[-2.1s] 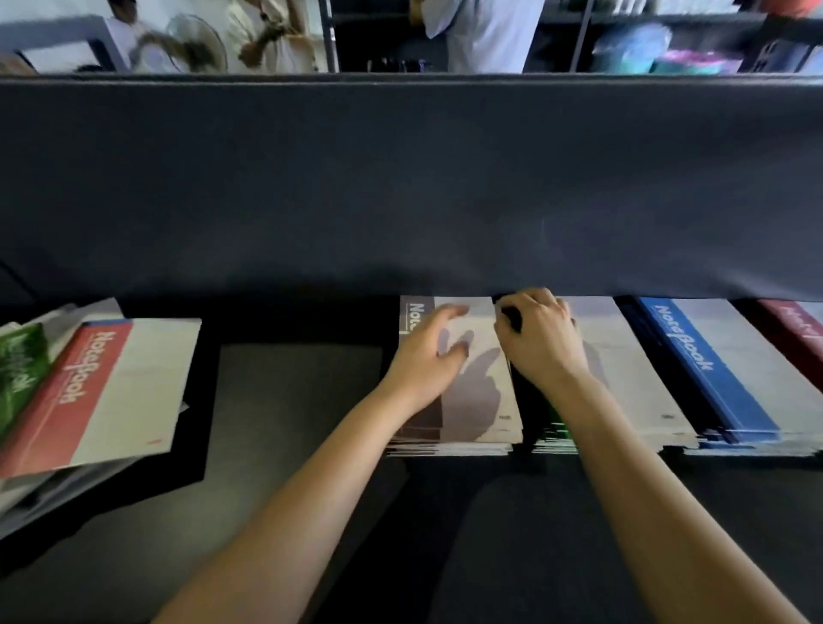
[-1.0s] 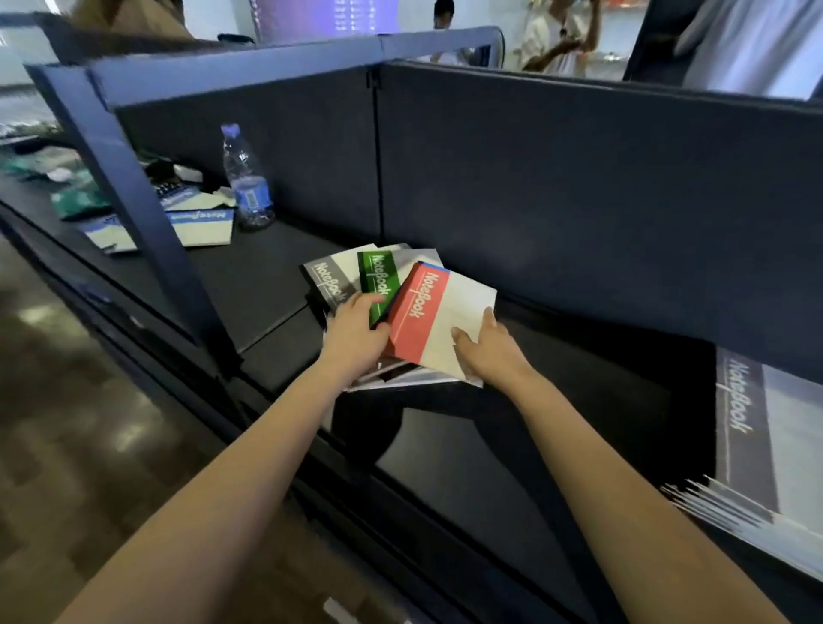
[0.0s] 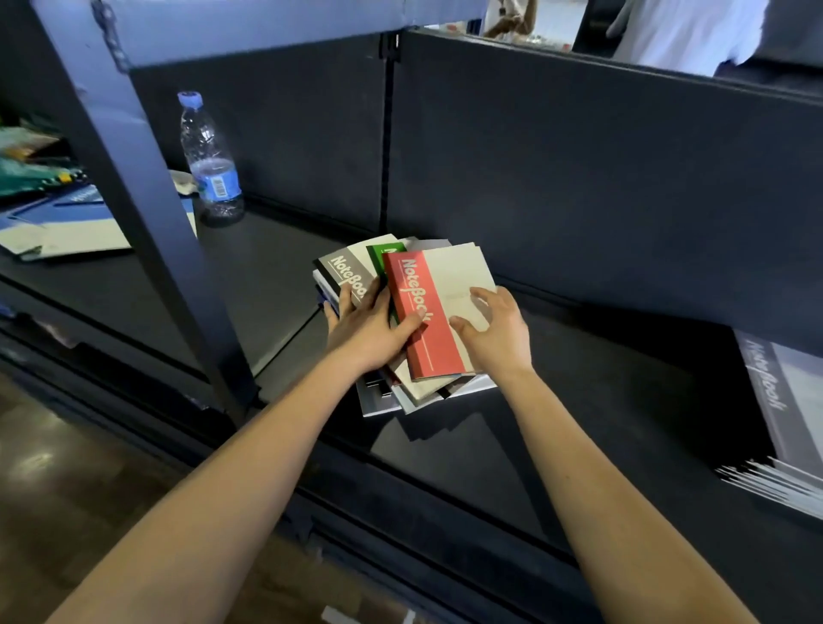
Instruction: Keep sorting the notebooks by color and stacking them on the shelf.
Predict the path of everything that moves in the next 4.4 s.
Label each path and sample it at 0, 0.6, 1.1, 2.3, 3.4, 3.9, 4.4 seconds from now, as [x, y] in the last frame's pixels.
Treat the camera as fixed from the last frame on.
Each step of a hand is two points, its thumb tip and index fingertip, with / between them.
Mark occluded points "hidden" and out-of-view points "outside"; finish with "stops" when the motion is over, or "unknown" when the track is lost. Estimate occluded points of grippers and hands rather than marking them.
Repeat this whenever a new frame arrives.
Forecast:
red and white notebook: [444, 310] [513, 316] outside outside outside outside outside
blue and white notebook: hidden hidden [758, 351] outside outside outside outside
left hand: [424, 309]/[398, 278] [480, 299]/[472, 259] [799, 382]/[765, 327] outside outside outside outside
right hand: [449, 315]/[470, 289] [522, 346]/[528, 313] outside outside outside outside outside

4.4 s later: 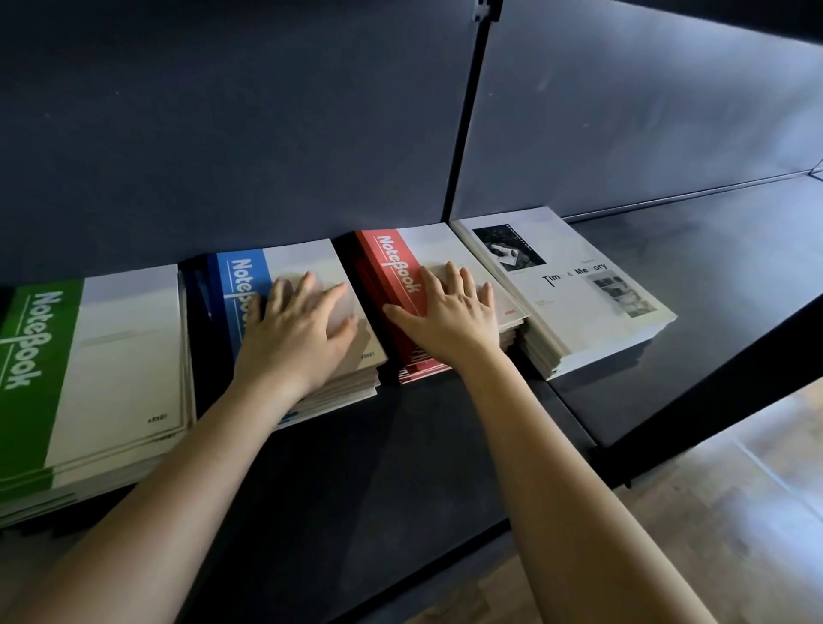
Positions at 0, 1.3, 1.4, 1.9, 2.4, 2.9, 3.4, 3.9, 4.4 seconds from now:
red and white notebook: [435, 286] [250, 335] stops
left hand: [354, 309]/[344, 278] outside outside unknown
right hand: [386, 305]/[423, 263] outside outside unknown

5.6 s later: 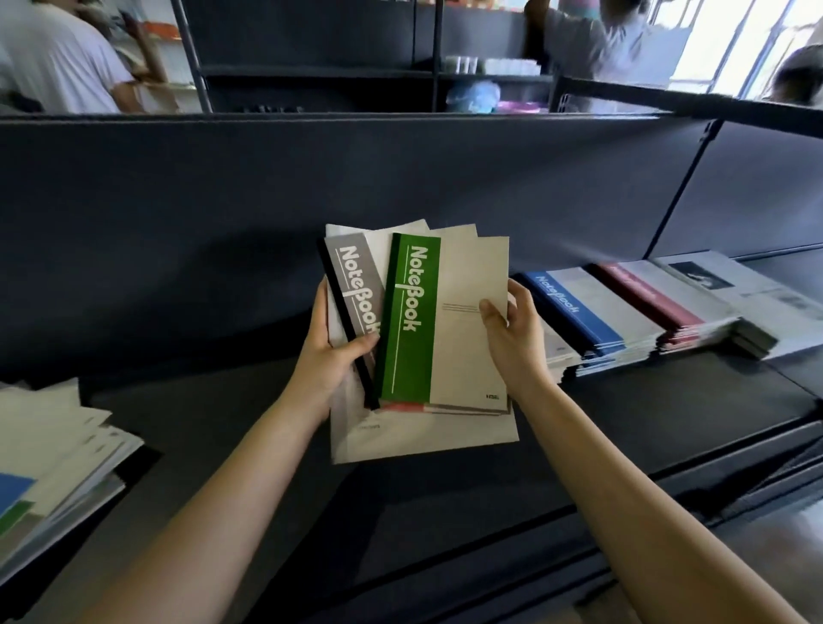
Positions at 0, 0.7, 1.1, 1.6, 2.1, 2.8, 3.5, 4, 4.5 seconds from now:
green and white notebook: [446, 322] [510, 320] [490, 327] [498, 323] [506, 324] stops
gray and white notebook: [370, 302] [356, 313] [335, 325] [325, 329] [345, 366] [317, 345] [385, 343] [374, 347] [364, 352]
red and white notebook: [409, 407] [396, 388] [394, 394] [397, 397] [422, 432] [351, 444] [231, 349] [351, 294] [531, 290]
large white Time & Memory notebook: [422, 431] [386, 425] [384, 433] [400, 438] [429, 478] [351, 500] [237, 462] [351, 416] [520, 385]
left hand: [376, 338]/[337, 276] [336, 343]/[285, 291] [321, 361]/[264, 312] [332, 371]/[257, 324] [347, 405]/[293, 347] [287, 423]/[217, 366] [161, 376]/[107, 323] [283, 308]/[256, 258] [494, 289]/[462, 237]
right hand: [484, 301]/[494, 282] [527, 297]/[526, 277] [507, 307]/[492, 303] [509, 308]/[489, 290] [417, 354]/[407, 323] [385, 334]/[377, 321] [434, 365]/[411, 341] [437, 301]/[416, 299] [574, 303]/[583, 269]

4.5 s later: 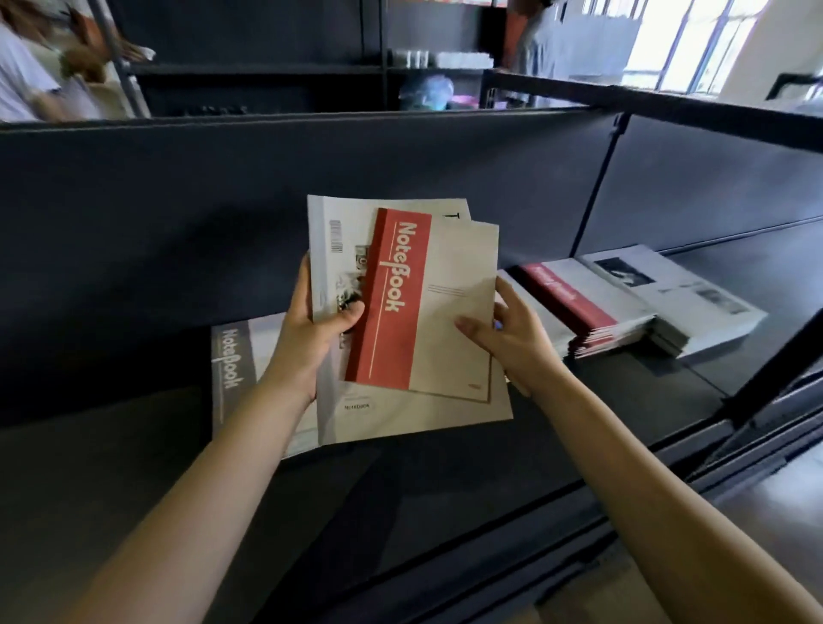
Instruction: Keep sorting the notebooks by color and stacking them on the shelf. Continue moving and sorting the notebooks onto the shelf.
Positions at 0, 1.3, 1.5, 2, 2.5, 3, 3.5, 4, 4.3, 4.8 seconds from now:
red and white notebook: [424, 302] [578, 299] stops
large white Time & Memory notebook: [405, 409] [552, 271] [579, 268] [635, 303] [648, 301] [669, 277] [682, 279] [688, 276] stops
left hand: [366, 308]/[333, 251] [499, 273]/[465, 224] [529, 270]/[497, 224] [583, 291]/[569, 271] [580, 292]/[560, 269] [587, 298]/[580, 287] [590, 304]/[581, 288] [594, 294]/[582, 285] [570, 257]/[563, 246] [314, 319]/[314, 295]
right hand: [456, 318]/[469, 279] [591, 256]/[578, 241] [597, 284]/[591, 255] [663, 303]/[672, 275] [581, 329]/[587, 299] [655, 322]/[635, 304] [662, 309]/[646, 293] [663, 298]/[643, 294] [606, 279]/[596, 267] [348, 303]/[331, 287]

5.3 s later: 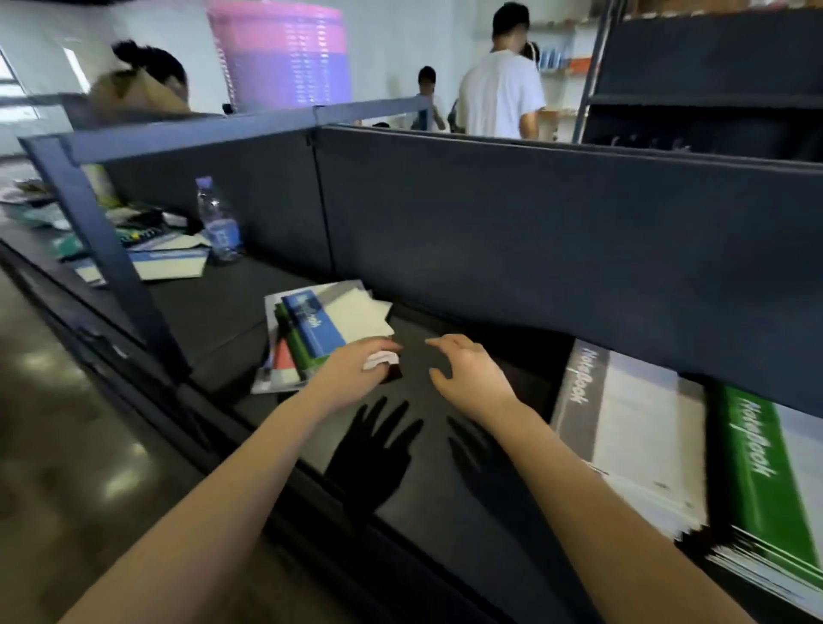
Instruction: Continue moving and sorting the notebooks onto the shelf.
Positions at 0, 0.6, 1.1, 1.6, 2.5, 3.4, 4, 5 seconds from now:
blue and white notebook: [334, 322] [328, 317] [334, 318] [341, 326] [388, 316] [580, 325] outside outside
green and white notebook: [301, 354] [315, 358] [313, 359] [315, 368] [349, 375] [524, 410] [725, 529] outside
gray and white notebook: hidden [336, 374] [333, 376] [331, 387] [363, 397] [525, 433] [695, 558] outside
left hand: [389, 365]/[398, 349] [310, 337]/[285, 308] [312, 335]/[294, 306] [334, 344]/[322, 313] [372, 321]/[362, 299] [524, 334]/[523, 292] [716, 414]/[718, 371] [804, 453]/[807, 413]
right hand: [432, 368]/[427, 336] [340, 333]/[370, 314] [329, 346]/[376, 320] [344, 345]/[374, 327] [385, 363]/[411, 329] [588, 370]/[651, 343] outside outside

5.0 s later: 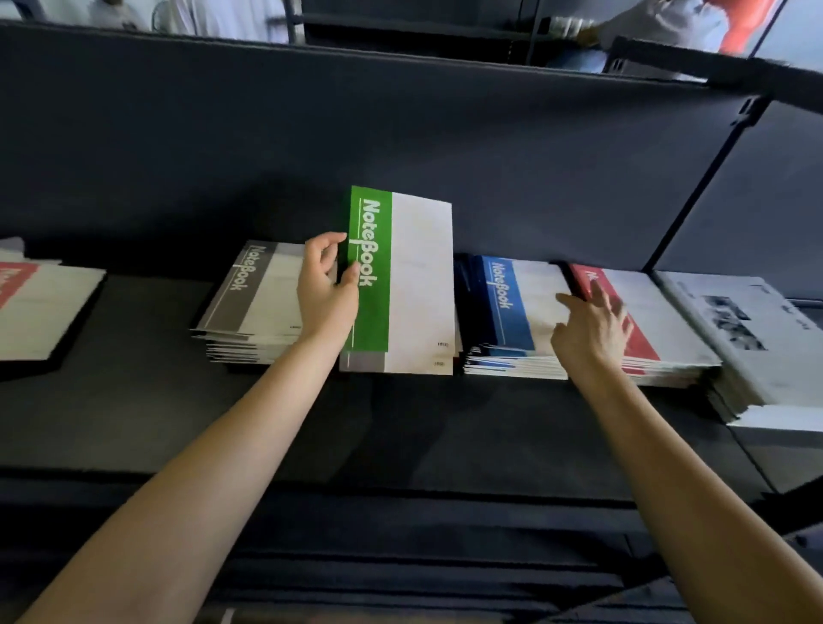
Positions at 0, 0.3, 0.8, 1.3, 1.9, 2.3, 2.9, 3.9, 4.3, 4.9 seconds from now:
green and white notebook: [401, 273] [380, 274] [394, 259] [413, 241] [395, 294] [378, 289] [384, 289] [368, 305] [368, 305] hidden
gray and white notebook: [396, 363] [367, 369] [373, 356] [351, 257] [306, 301] [312, 304] [310, 307] [319, 292] stops
red and white notebook: [36, 309] [36, 309] [36, 309] [36, 309] [36, 309] [36, 309] [36, 309] [36, 309] [36, 309] outside
left hand: [354, 267]/[344, 237] [325, 272]/[311, 242] [338, 288]/[323, 240] [334, 253]/[309, 202] [231, 281]/[233, 230] [331, 303]/[332, 272] [334, 303]/[336, 269] [42, 367]/[66, 350] outside outside
right hand: [565, 326]/[561, 295] [446, 275]/[454, 259] [411, 278]/[422, 270] [437, 263]/[461, 243] [417, 300]/[429, 276] [342, 302]/[374, 278] [344, 303]/[374, 277] [109, 341]/[113, 291] outside outside

